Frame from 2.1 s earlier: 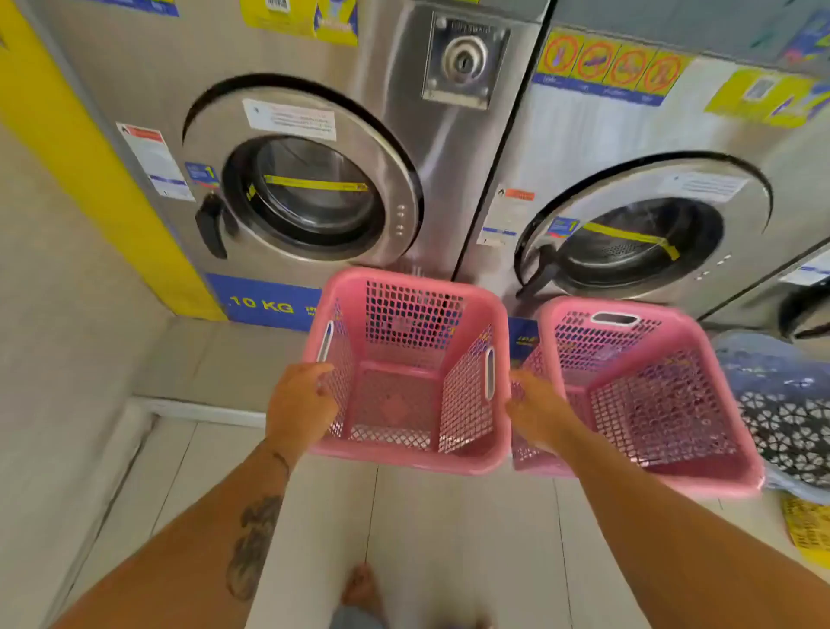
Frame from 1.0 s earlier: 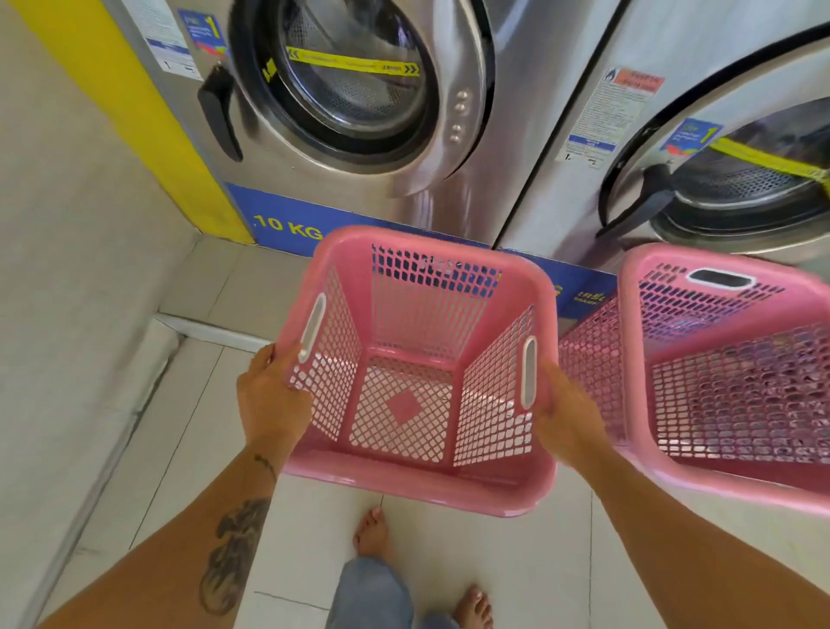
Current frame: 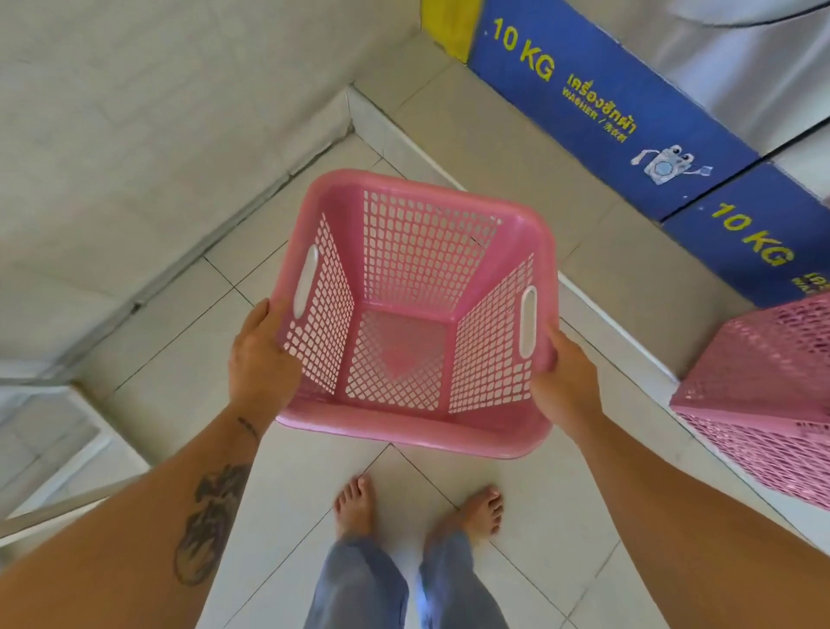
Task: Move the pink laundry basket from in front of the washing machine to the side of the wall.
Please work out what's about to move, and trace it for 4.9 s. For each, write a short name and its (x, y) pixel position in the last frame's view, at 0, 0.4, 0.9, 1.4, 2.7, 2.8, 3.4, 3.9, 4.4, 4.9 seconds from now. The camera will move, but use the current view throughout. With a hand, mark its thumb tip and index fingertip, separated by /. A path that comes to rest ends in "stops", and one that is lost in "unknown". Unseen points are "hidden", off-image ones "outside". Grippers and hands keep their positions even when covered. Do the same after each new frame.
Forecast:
pink square laundry basket: (411, 318) (400, 320) (383, 330) stops
pink square laundry basket: (763, 396) (763, 396) (763, 396) (763, 396) outside outside (694, 460) (653, 448) (673, 462) (673, 462)
left hand: (274, 344)/(287, 299) (273, 354)/(282, 319) (396, 387)/(426, 345) outside outside (818, 404)/outside (605, 416)/(637, 368) (581, 421)/(597, 374) outside outside
right hand: (544, 369)/(542, 316) (522, 384)/(513, 327) (652, 507)/(661, 427) outside outside outside outside (786, 554)/(785, 511) outside outside

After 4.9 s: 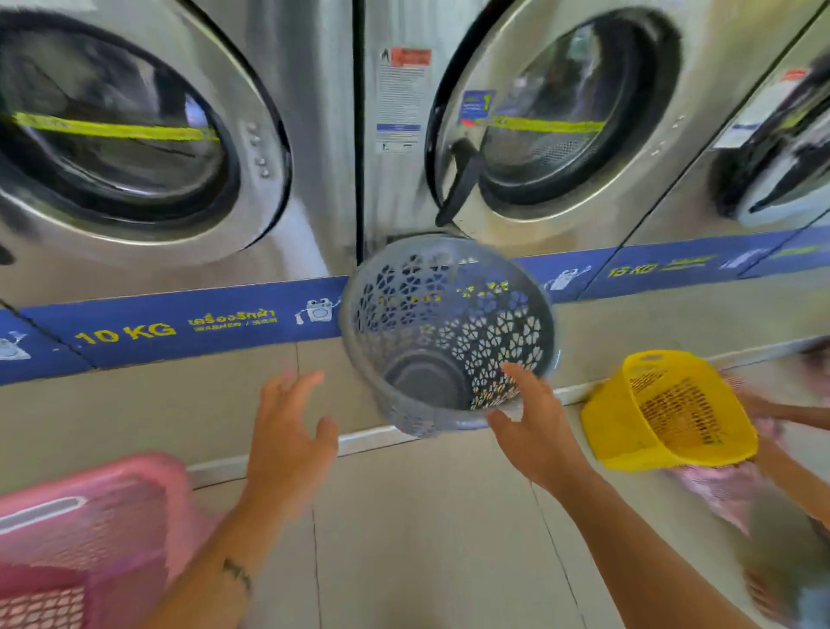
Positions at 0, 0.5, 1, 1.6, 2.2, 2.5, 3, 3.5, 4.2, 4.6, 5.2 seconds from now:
gray round laundry basket: (447, 335) (448, 337) (430, 406) (379, 516) (386, 520) (377, 508) (377, 508) (377, 508) hidden hidden hidden
left hand: (329, 420)/(328, 379) (375, 357)/(358, 324) (338, 445)/(324, 405) (261, 605)/(241, 559) (290, 617)/(276, 572) outside/(262, 604) outside unknown
right hand: (492, 416)/(501, 370) (535, 368)/(542, 327) (547, 417)/(539, 392) (488, 535)/(479, 501) (471, 564)/(472, 520) (412, 580)/(405, 530) outside outside outside outside unknown

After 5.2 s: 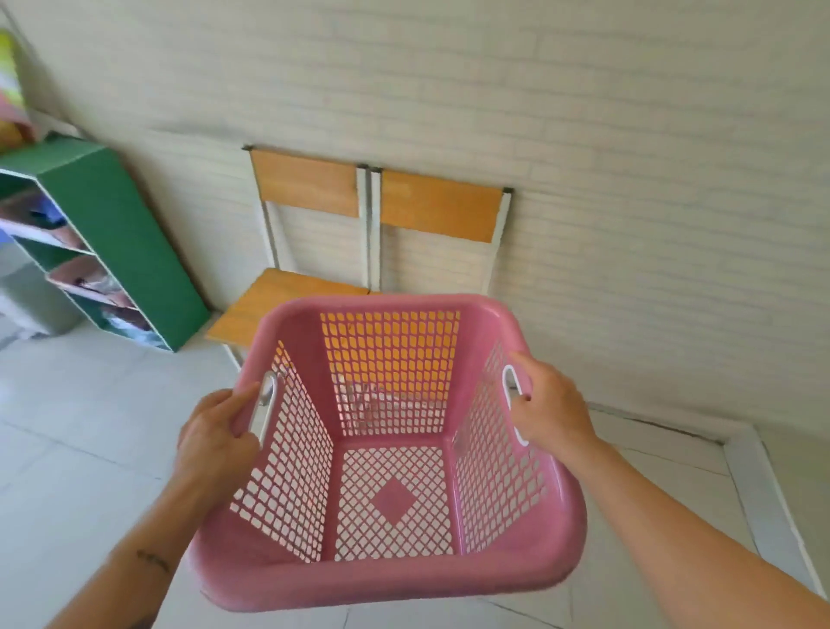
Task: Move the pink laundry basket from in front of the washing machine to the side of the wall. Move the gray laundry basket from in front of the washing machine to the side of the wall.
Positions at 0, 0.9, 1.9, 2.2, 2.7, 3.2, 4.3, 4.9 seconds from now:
pink square laundry basket: (392, 451) outside (79, 276) (119, 277) (163, 288) (168, 287) (158, 303) (158, 303)
left hand: (246, 439)/(258, 386) outside (10, 256)/(36, 232) (61, 261)/(85, 245) (125, 275)/(136, 261) (128, 273)/(144, 269) (147, 269)/(154, 277) (521, 517)/(524, 547)
right hand: (521, 396)/(507, 355) (79, 278)/(73, 256) (141, 258)/(162, 242) (164, 261)/(178, 257) (192, 277)/(208, 271) (189, 280)/(209, 267) (97, 395)/(162, 369) outside

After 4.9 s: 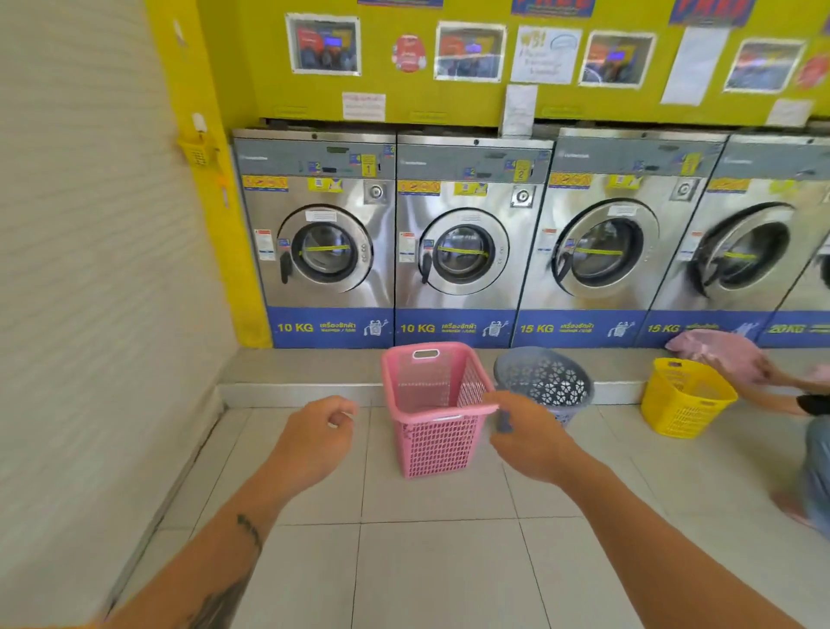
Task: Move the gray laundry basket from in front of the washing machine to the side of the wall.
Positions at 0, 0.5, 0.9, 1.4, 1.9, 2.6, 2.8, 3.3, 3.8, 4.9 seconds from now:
pink square laundry basket: (436, 409) (436, 409) (436, 409) (437, 401) (437, 420) (407, 376) (387, 386) (363, 553) outside hidden
left hand: (351, 419)/(368, 411) (424, 334)/(433, 333) (422, 334)/(420, 321) (408, 363)/(402, 355) (394, 384)/(390, 372) (372, 348)/(362, 341) (368, 376)/(350, 369) outside unknown
right hand: (498, 434)/(481, 418) (514, 342)/(506, 325) (494, 323)/(487, 313) (473, 357)/(469, 350) (481, 380)/(472, 369) (458, 314)/(440, 308) (436, 313)/(414, 306) (389, 401)/(354, 400) outside unknown

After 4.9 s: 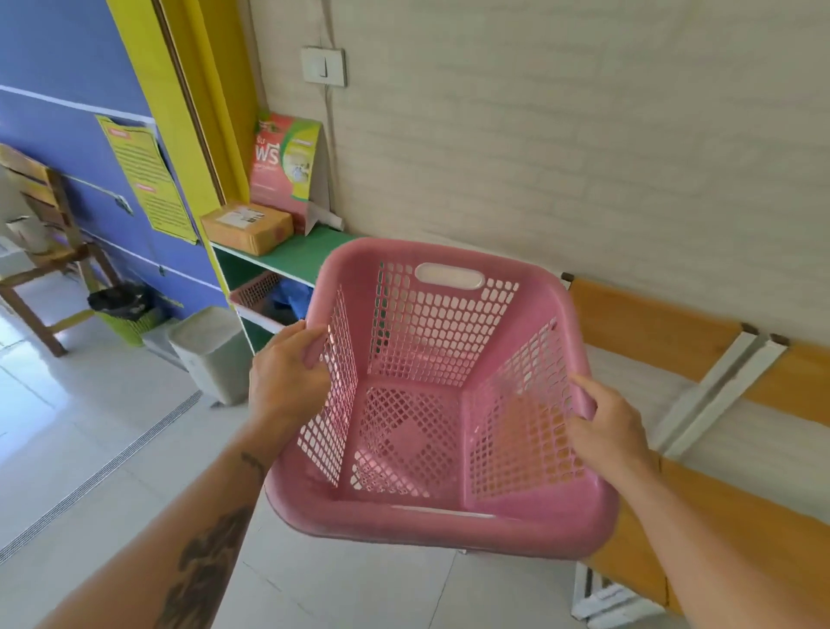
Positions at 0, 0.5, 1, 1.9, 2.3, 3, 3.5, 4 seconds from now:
pink square laundry basket: (441, 399) (435, 359) (429, 398) (411, 414) stops
left hand: (320, 363)/(327, 328) (352, 300)/(363, 278) (365, 327)/(379, 313) (422, 343)/(438, 342) (579, 445)/(599, 456) unknown
right hand: (577, 421)/(569, 371) (530, 374)/(526, 342) (480, 391)/(494, 375) (506, 412)/(519, 400) outside unknown

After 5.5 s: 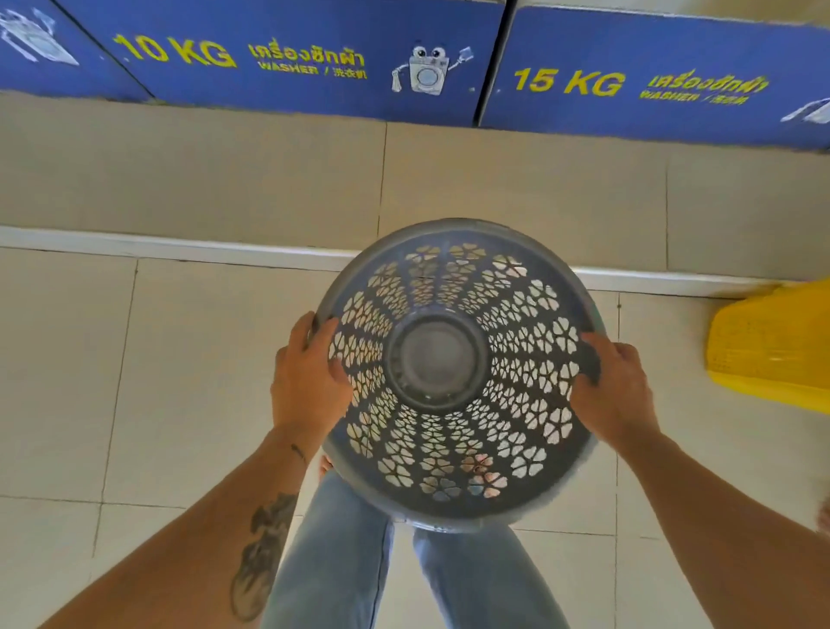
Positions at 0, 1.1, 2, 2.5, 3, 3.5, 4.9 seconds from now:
gray round laundry basket: (454, 374) hidden hidden hidden hidden hidden outside

